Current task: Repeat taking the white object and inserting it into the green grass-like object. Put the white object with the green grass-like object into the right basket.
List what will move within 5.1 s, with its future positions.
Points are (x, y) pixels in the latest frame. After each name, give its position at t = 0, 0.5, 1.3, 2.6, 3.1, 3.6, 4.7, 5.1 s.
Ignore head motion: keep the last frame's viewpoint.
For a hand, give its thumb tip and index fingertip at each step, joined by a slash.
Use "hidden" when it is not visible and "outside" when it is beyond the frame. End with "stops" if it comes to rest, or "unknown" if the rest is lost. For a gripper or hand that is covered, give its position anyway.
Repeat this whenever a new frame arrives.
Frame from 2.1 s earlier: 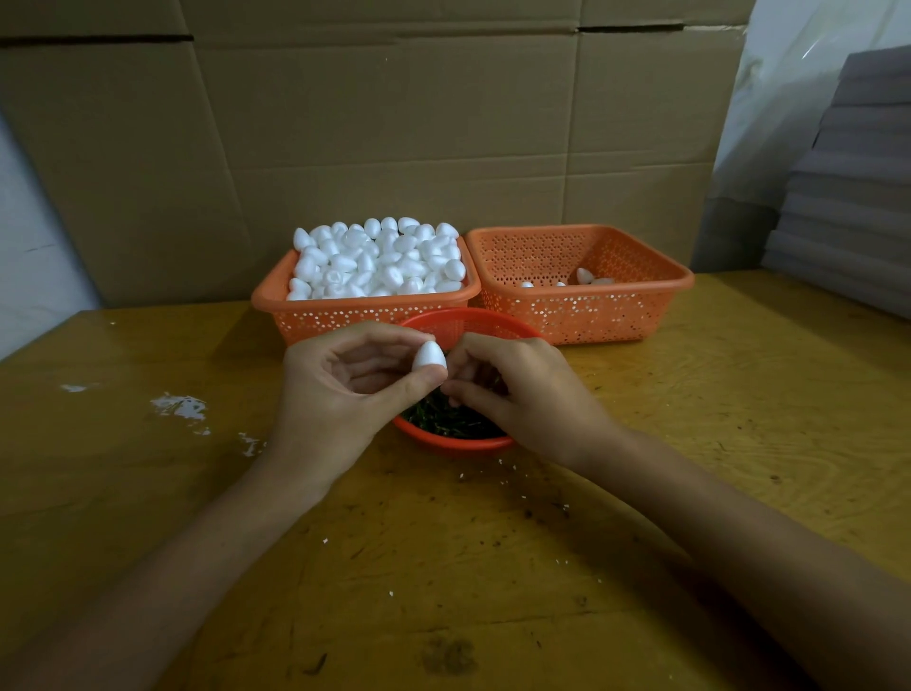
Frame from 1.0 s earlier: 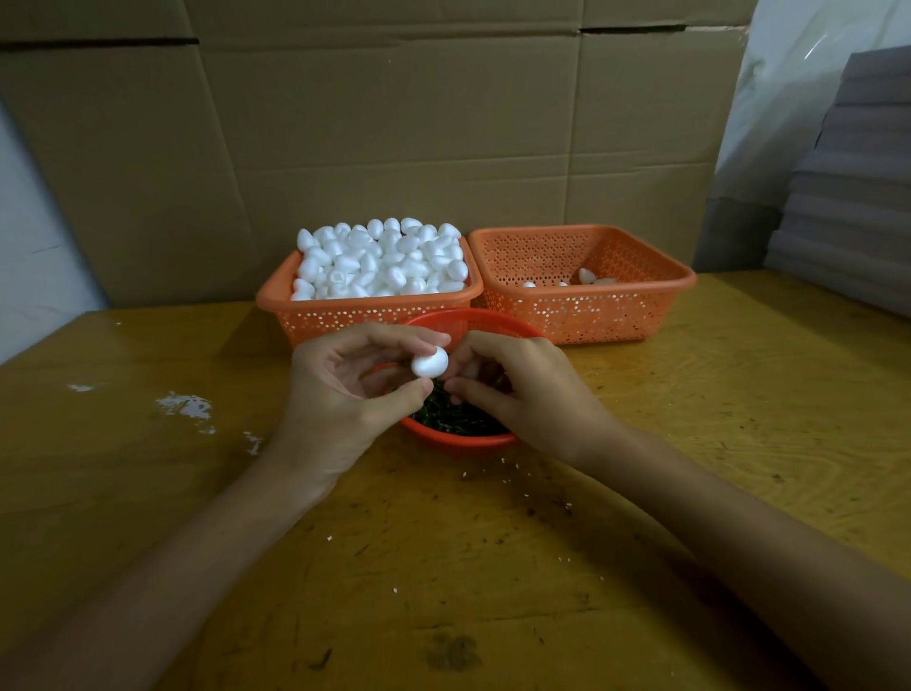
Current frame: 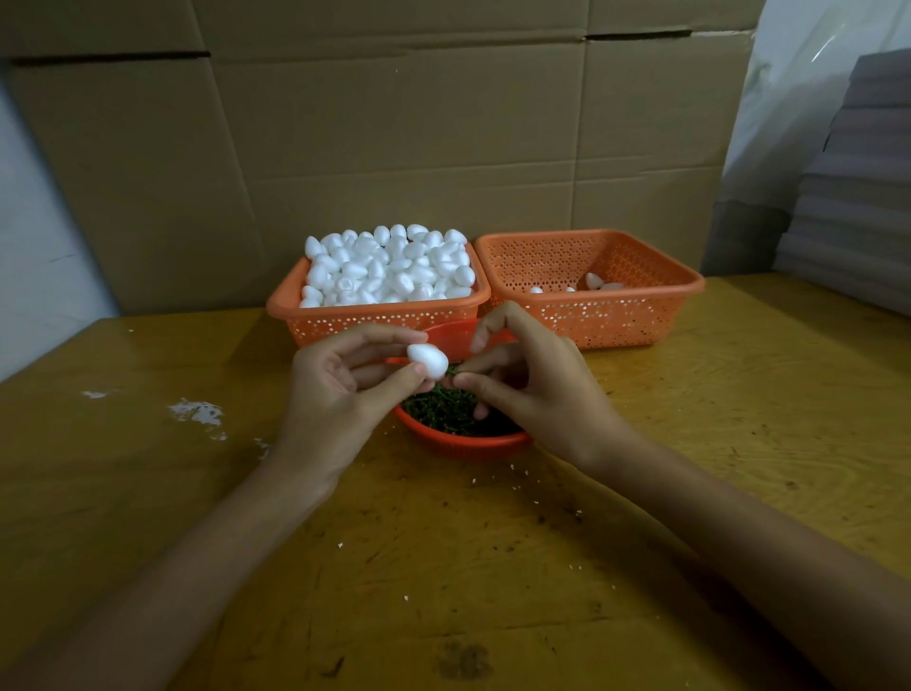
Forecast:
white foam egg: (427, 360) (437, 369) (448, 378) (436, 358) (431, 357) (431, 356) (441, 351) (595, 257)
small green plastic stem: (451, 375) (455, 383) hidden (450, 379) (454, 370) (454, 370) (451, 377) (597, 278)
left hand: (431, 368)/(426, 336) (440, 379)/(435, 340) (443, 398)/(440, 349) (435, 368)/(433, 332) (431, 365)/(420, 335) (441, 366)/(419, 327) (448, 387)/(426, 304) (475, 426)/(472, 421)
right hand: (457, 379)/(482, 350) (455, 383)/(483, 355) (453, 389)/(465, 338) (458, 385)/(465, 318) (468, 377)/(483, 333) (464, 373)/(488, 335) (462, 383)/(491, 355) (596, 288)/(602, 284)

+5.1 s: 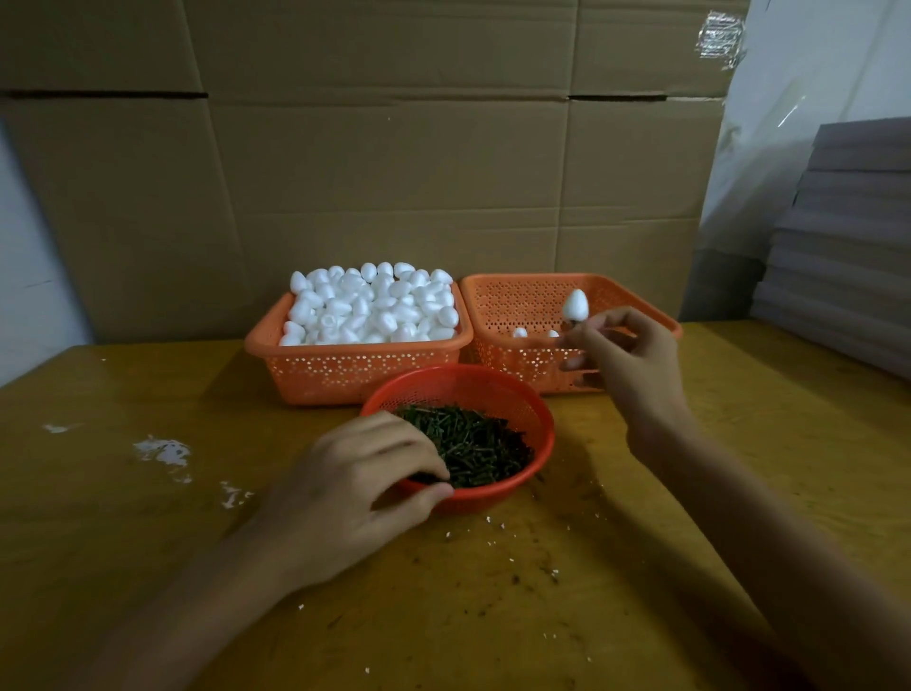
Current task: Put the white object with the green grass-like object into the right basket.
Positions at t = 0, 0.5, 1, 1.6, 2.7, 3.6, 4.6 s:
white foam egg: (575, 306) (579, 327) hidden hidden hidden hidden hidden
white foam egg: hidden hidden hidden hidden (327, 318) (394, 388) (392, 395)
left hand: (449, 479)/(447, 471) (452, 494)/(450, 480) (452, 496)/(449, 480) (365, 362)/(357, 354) (332, 322)/(339, 302) (385, 388)/(395, 363) (384, 390)/(395, 370)
right hand: (576, 336)/(582, 332) (612, 325)/(614, 320) (442, 456)/(437, 461) (444, 454)/(425, 442) (446, 454)/(425, 442) (453, 456)/(448, 452) (467, 434)/(480, 431)

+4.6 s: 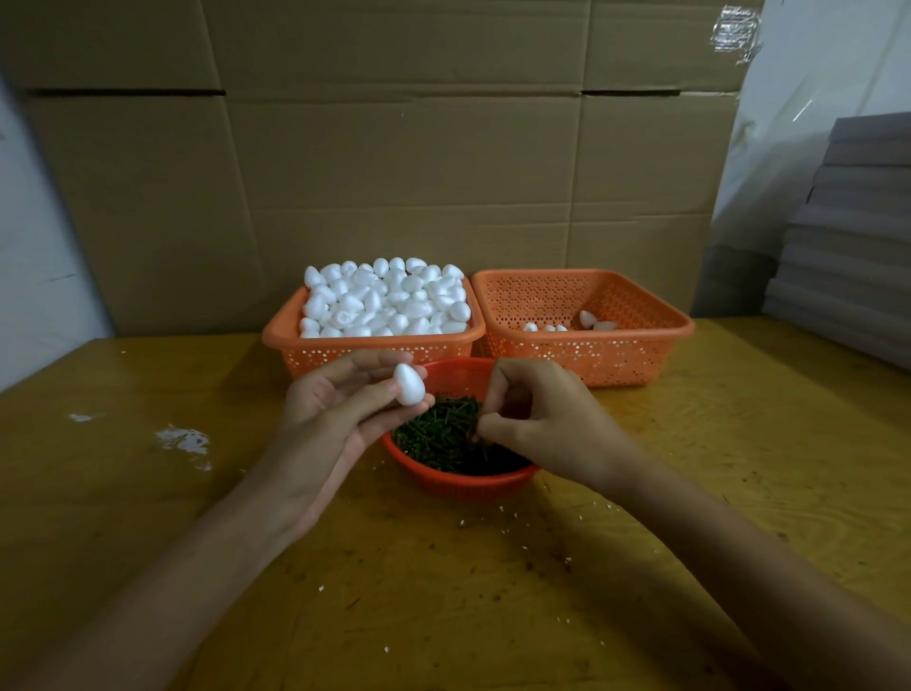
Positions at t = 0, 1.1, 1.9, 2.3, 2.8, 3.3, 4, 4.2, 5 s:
white foam egg: (408, 385) (413, 393) (423, 402) (426, 403) (426, 403) (420, 393) (406, 384) (408, 384) (414, 389)
small green plastic stem: hidden hidden hidden hidden hidden (472, 409) (485, 377) (492, 366) (485, 374)
left hand: (401, 380)/(412, 361) (419, 417)/(419, 383) (434, 427)/(431, 386) (443, 428)/(433, 387) (436, 424)/(432, 387) (429, 406)/(425, 378) (402, 387)/(412, 359) (400, 386)/(410, 362) (410, 386)/(413, 362)
right hand: (481, 425)/(494, 422) (481, 419)/(446, 388) (474, 423)/(440, 385) (473, 422)/(443, 394) (466, 417)/(461, 408) (473, 419)/(476, 404) (468, 381)/(479, 419) (491, 368)/(465, 387) (488, 368)/(478, 382)

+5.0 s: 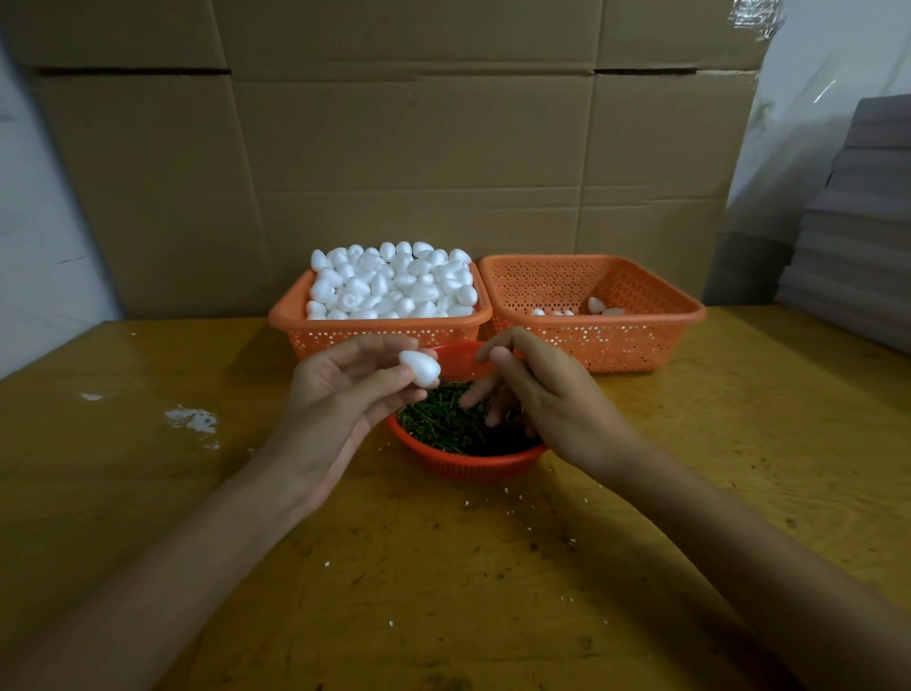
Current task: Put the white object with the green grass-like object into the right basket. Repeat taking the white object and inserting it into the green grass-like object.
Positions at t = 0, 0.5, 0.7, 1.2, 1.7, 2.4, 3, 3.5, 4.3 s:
white foam egg: (420, 369) (428, 370) (431, 371) (426, 369) (442, 384) (457, 401) (460, 401) (451, 394) (618, 297)
small green plastic stem: (491, 356) (479, 362) (473, 364) (460, 370) (466, 383) hidden hidden hidden (616, 314)
left hand: (416, 366)/(419, 342) (423, 381)/(423, 353) (423, 382)/(427, 352) (420, 379)/(425, 351) (436, 399)/(436, 368) (458, 411)/(446, 360) (468, 409)/(453, 365) (453, 407)/(447, 366) (423, 383)/(441, 373)
right hand: (495, 350)/(485, 364) (493, 343)/(512, 359) (485, 358)/(494, 369) (477, 372)/(483, 366) (468, 386)/(473, 385) (456, 417)/(457, 412) (457, 413)/(460, 404) (460, 411)/(458, 401) (611, 317)/(598, 328)

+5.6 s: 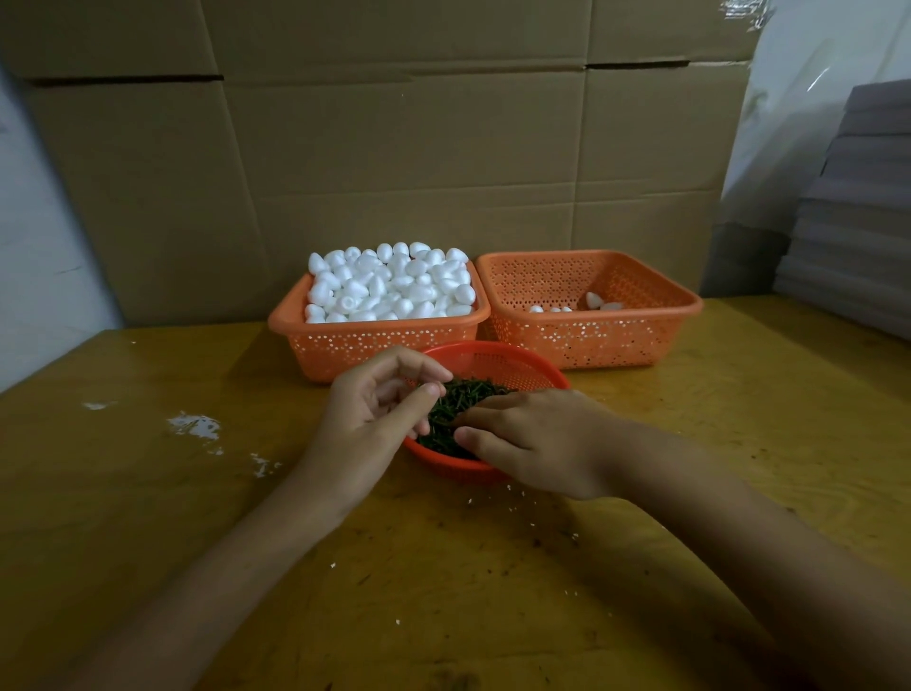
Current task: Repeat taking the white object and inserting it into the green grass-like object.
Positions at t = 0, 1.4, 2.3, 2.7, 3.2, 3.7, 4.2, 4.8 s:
white foam egg: hidden hidden (409, 367) (400, 364) (398, 370) (402, 377) stops
left hand: (436, 388)/(448, 382) (412, 268)/(384, 290) (417, 380)/(409, 337) (406, 376)/(405, 345) (403, 386)/(401, 356) (412, 399)/(408, 373) (413, 407)/(423, 376) (422, 402)/(426, 362)

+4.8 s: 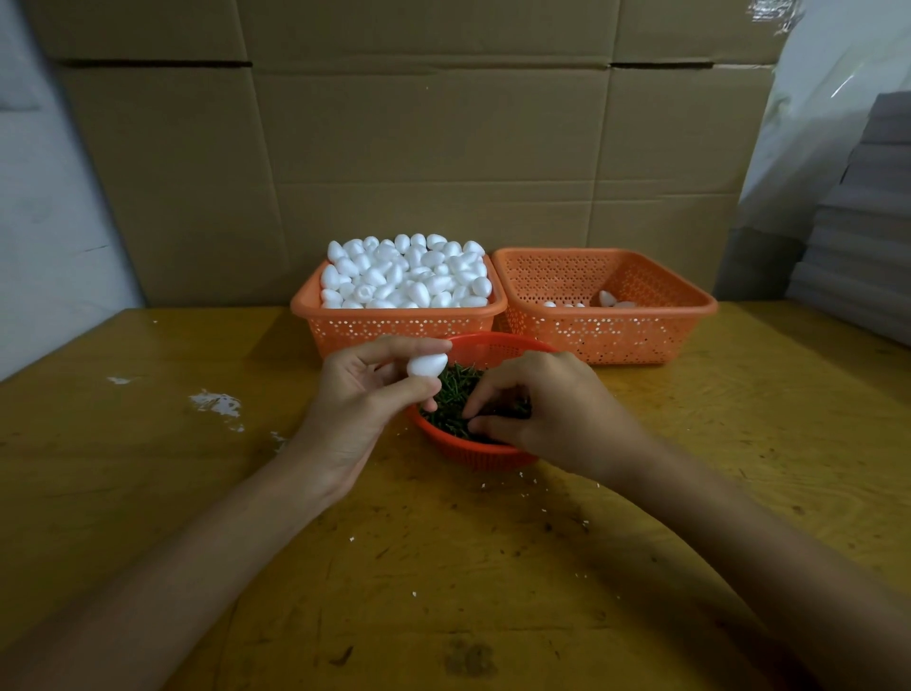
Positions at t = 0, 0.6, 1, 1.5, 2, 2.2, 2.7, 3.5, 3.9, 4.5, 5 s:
white foam egg: (427, 365) (428, 358) (437, 355) (441, 357) (432, 354) (433, 355) (439, 359) (437, 358) (440, 358) (447, 357) (467, 371)
small green plastic stem: hidden hidden hidden (477, 370) (480, 348) (479, 366) (486, 353) (473, 351) (471, 358) (470, 364) hidden
left hand: (442, 387)/(448, 348) (441, 377)/(443, 340) (441, 361)/(443, 331) (437, 361)/(434, 333) (433, 360)/(425, 320) (438, 360)/(436, 330) (441, 368)/(441, 340) (437, 367)/(437, 340) (439, 367)/(437, 341) (447, 371)/(433, 327) (466, 384)/(457, 330)
right hand: (475, 425)/(468, 416) (485, 414)/(466, 407) (484, 393)/(453, 389) (491, 374)/(483, 374) (498, 351)/(498, 355) (498, 368)/(503, 368) (499, 363)/(491, 354) (494, 362)/(491, 354) (488, 366)/(490, 361) (478, 372)/(470, 362) (473, 385)/(493, 364)

